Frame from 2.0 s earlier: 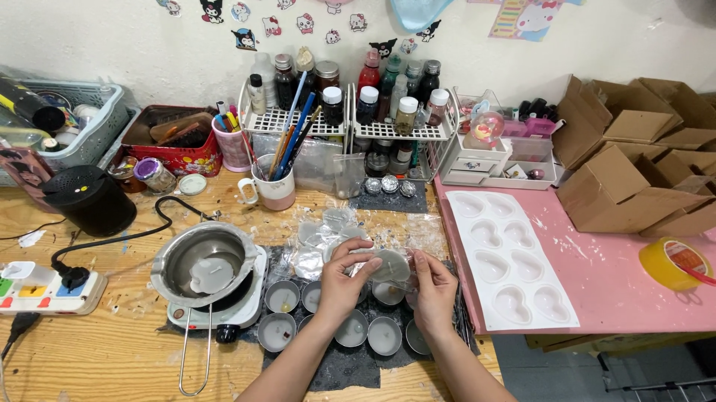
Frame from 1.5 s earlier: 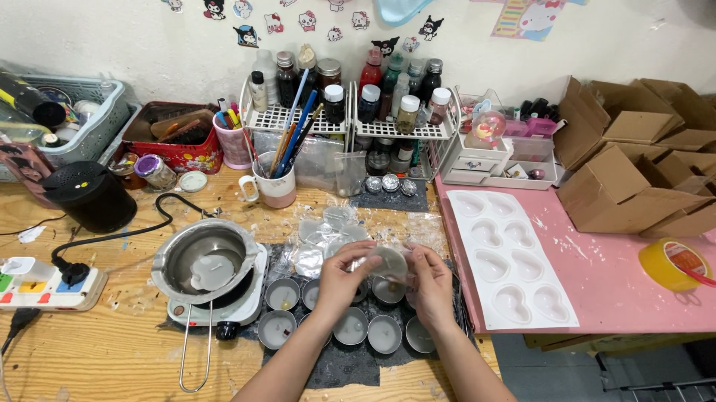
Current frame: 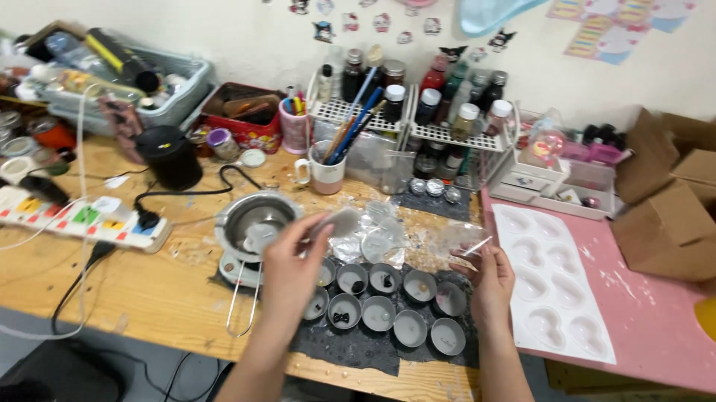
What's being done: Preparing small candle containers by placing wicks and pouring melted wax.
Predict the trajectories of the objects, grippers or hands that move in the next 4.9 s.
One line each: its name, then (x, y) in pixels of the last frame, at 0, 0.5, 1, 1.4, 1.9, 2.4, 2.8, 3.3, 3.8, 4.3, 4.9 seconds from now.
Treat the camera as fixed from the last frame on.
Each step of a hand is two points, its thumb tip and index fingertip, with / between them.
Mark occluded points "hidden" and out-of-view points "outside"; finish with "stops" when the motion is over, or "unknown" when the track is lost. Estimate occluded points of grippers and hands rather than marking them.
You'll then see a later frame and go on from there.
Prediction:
round translucent wax disc: (339, 222) (272, 234) stops
left hand: (331, 232)/(330, 215) (266, 222)/(264, 218) (339, 310)/(340, 279) (434, 273)/(416, 248) (421, 220)/(429, 221) (463, 221)/(463, 211) (467, 220)/(469, 200) (456, 226)/(448, 213) (391, 232)/(378, 205) (386, 279)/(390, 265) (390, 282)/(393, 269)
right hand: (487, 249)/(473, 249) (482, 249)/(468, 250) (483, 251)/(471, 251) (474, 252)/(464, 253) (473, 252)/(462, 254) (580, 284)/(561, 258) (577, 283)/(552, 254) (564, 277)/(537, 252) (465, 254)/(460, 248) (410, 301)/(416, 270) (417, 289)/(427, 277)

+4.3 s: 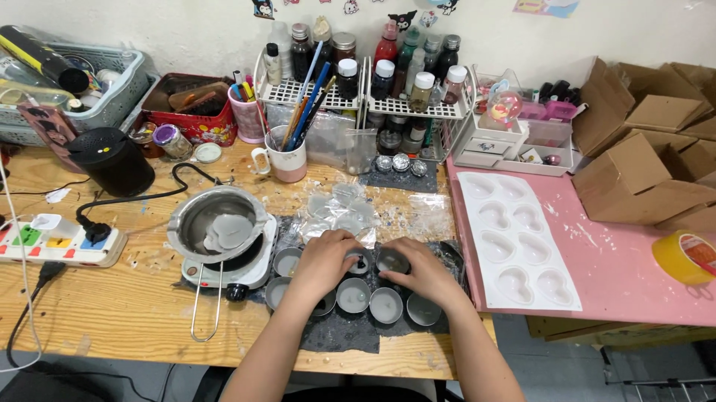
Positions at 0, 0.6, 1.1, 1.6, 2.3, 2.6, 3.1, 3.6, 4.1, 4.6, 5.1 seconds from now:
left hand: (355, 260)/(357, 245) (359, 263)/(361, 249) (382, 280)/(378, 247) (384, 280)/(381, 247) (379, 281)/(379, 249) (379, 278)/(381, 251) (391, 280)/(390, 247) (407, 285)/(407, 253) (405, 285)/(411, 266) (409, 294)/(413, 278) (408, 295)/(413, 277)
right hand: (380, 279)/(383, 247) (385, 266)/(395, 253) (393, 268)/(388, 258) (392, 270)/(392, 265) (447, 285)/(442, 269) (419, 277)/(415, 263) (413, 277)/(408, 264) (412, 275)/(408, 261) (434, 274)/(433, 261) (416, 270)/(415, 260) (427, 254)/(429, 249)

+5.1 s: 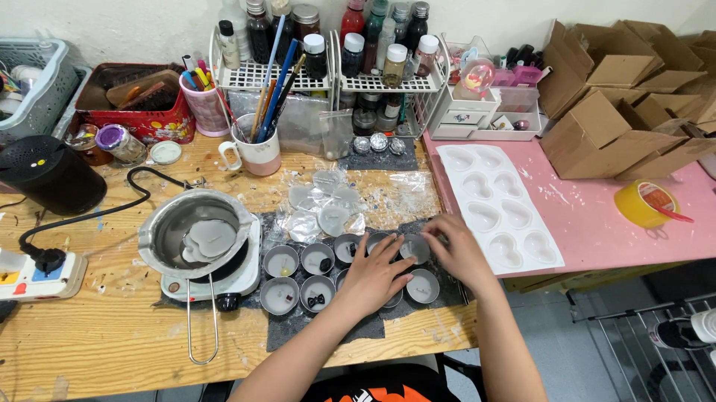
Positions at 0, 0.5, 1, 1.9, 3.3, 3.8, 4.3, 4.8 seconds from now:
left hand: (411, 280)/(413, 261) (345, 261)/(349, 243) (363, 306)/(348, 270) (365, 306)/(348, 273) (355, 265)/(339, 231) (353, 264)/(339, 236) stops
right hand: (425, 237)/(427, 232) (439, 263)/(433, 251) (365, 289)/(365, 283) (424, 263)/(425, 255) (360, 255)/(355, 245) (359, 265)/(351, 238) (361, 259)/(359, 243) (362, 260)/(359, 244)

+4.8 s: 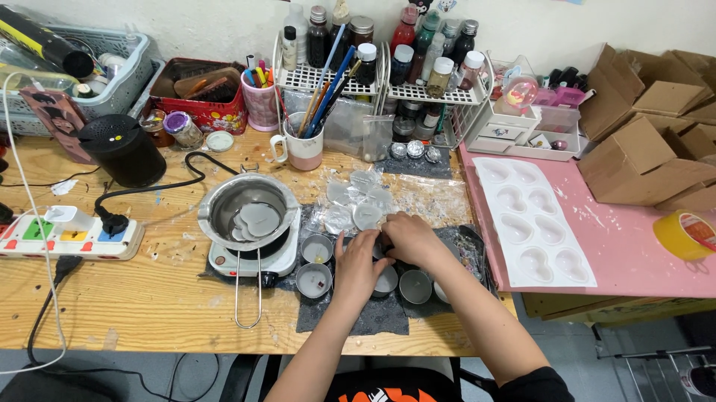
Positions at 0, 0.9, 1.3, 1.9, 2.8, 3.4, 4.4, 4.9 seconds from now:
round black charm: (357, 256) (357, 256) (357, 256) hidden hidden (442, 232) hidden hidden
left hand: (389, 262)/(376, 232) (386, 306)/(386, 277) (390, 304)/(389, 279) (367, 284)/(349, 253) (359, 263)/(345, 249) (364, 275)/(345, 248) (355, 302)/(341, 264) (351, 306)/(339, 260)
right hand: (394, 257)/(391, 241) (474, 264)/(469, 254) (434, 258)/(439, 233) (355, 257)/(360, 248) (354, 248)/(356, 246) (451, 243)/(448, 233) (355, 293)/(352, 286) (355, 298)/(349, 281)

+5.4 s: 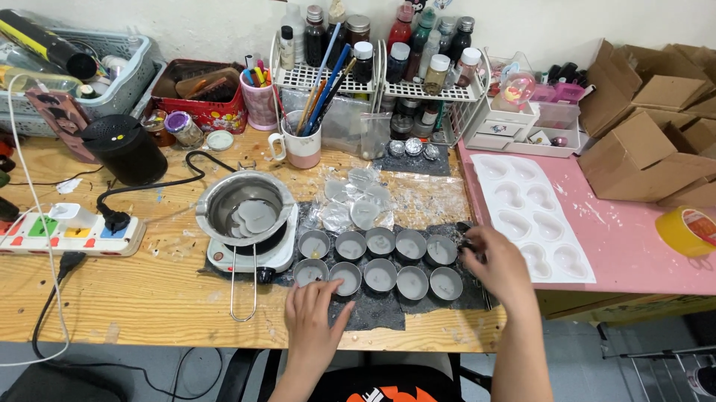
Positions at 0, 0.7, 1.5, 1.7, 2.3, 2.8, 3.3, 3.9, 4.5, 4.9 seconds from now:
tiny yellow charm: (315, 254) hidden hidden (363, 229) (472, 253) hidden hidden hidden hidden hidden
left hand: (352, 308)/(339, 281) (329, 292)/(305, 257) (333, 282)/(311, 252) (332, 288)/(309, 257) (321, 298)/(317, 280) (322, 297)/(322, 278) (325, 293)/(326, 282) (323, 294)/(324, 284) (423, 288)/(420, 273) (407, 176)/(392, 158)
right hand: (462, 255)/(464, 242) (325, 253)/(321, 247) (325, 249)/(323, 243) (359, 241)/(360, 233) (478, 258)/(474, 246) (384, 272)/(380, 260) (336, 287)/(330, 277) (337, 289)/(332, 274) (447, 287)/(447, 276) (487, 267)/(487, 255)

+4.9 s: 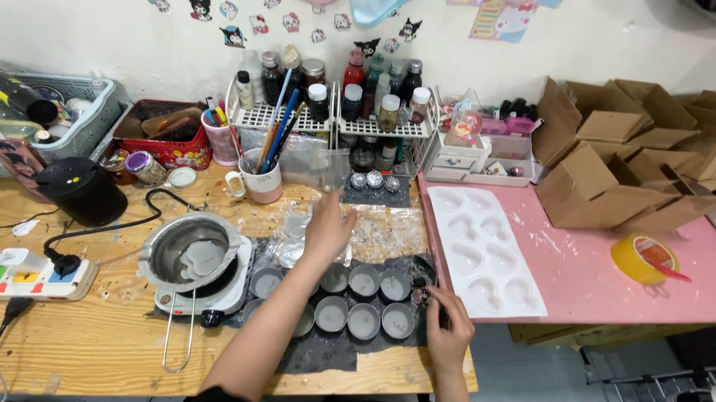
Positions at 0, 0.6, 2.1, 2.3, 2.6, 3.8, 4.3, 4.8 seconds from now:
small clear zip bag: (332, 171) (340, 173) (344, 259) (346, 260) (355, 264) (350, 280) stops
left hand: (353, 211)/(339, 194) (333, 179)/(327, 177) (347, 263)/(348, 263) (347, 267)/(344, 270) (350, 279)/(343, 273) (359, 304)/(359, 250) (366, 303)/(357, 253) (364, 295)/(357, 254)
right hand: (431, 301)/(430, 289) (434, 303)/(431, 295) (348, 275)/(352, 253) (351, 272)/(351, 253) (375, 262)/(378, 261) (360, 294)/(352, 280) (372, 285)/(367, 264) (424, 305)/(422, 286)

